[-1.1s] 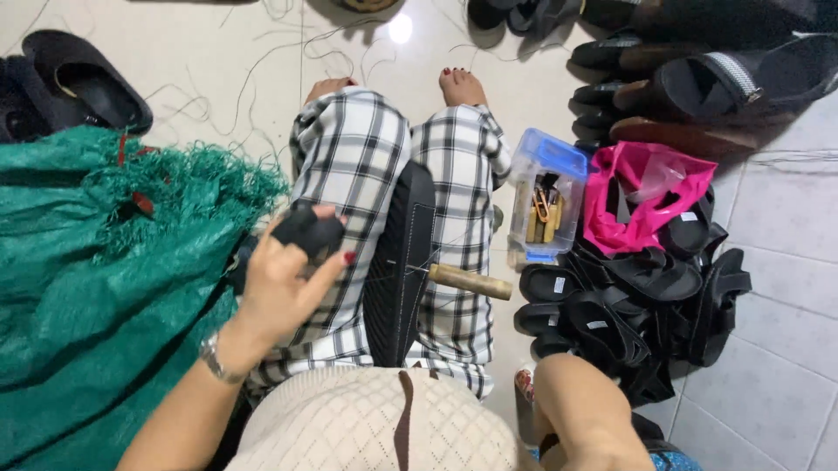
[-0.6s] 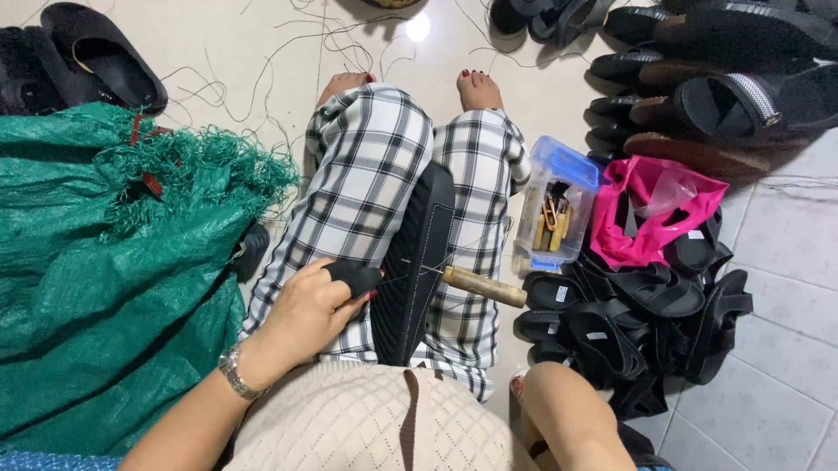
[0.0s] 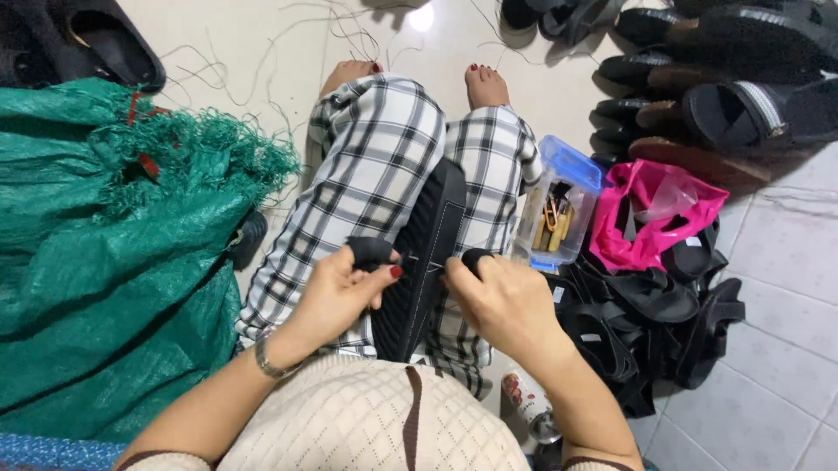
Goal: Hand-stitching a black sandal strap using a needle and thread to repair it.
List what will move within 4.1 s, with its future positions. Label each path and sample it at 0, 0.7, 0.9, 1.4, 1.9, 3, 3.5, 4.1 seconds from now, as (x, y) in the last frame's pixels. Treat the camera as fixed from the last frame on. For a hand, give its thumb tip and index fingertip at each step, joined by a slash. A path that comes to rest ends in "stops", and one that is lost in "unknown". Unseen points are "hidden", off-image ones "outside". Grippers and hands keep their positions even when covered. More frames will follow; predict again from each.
wooden-handled stitching awl: (477, 276) (489, 296) (508, 284) (514, 295) (659, 290) hidden hidden hidden
thin stitching thread: (409, 260) (435, 269) (439, 270) (445, 270) (438, 268) (431, 266) (427, 260) (419, 258)
left hand: (396, 278)/(395, 257) (406, 303)/(363, 272) (418, 308)/(398, 255) (407, 299)/(386, 246) (266, 238)/(250, 219) (276, 200)/(246, 169) (409, 307)/(430, 193) (413, 308)/(425, 193)
right hand: (454, 278)/(453, 267) (454, 291)/(457, 270) (470, 300)/(467, 297) (503, 293)/(493, 273) (631, 260)/(639, 237) (479, 280)/(453, 255) (473, 284)/(447, 253) (445, 271)/(441, 249)

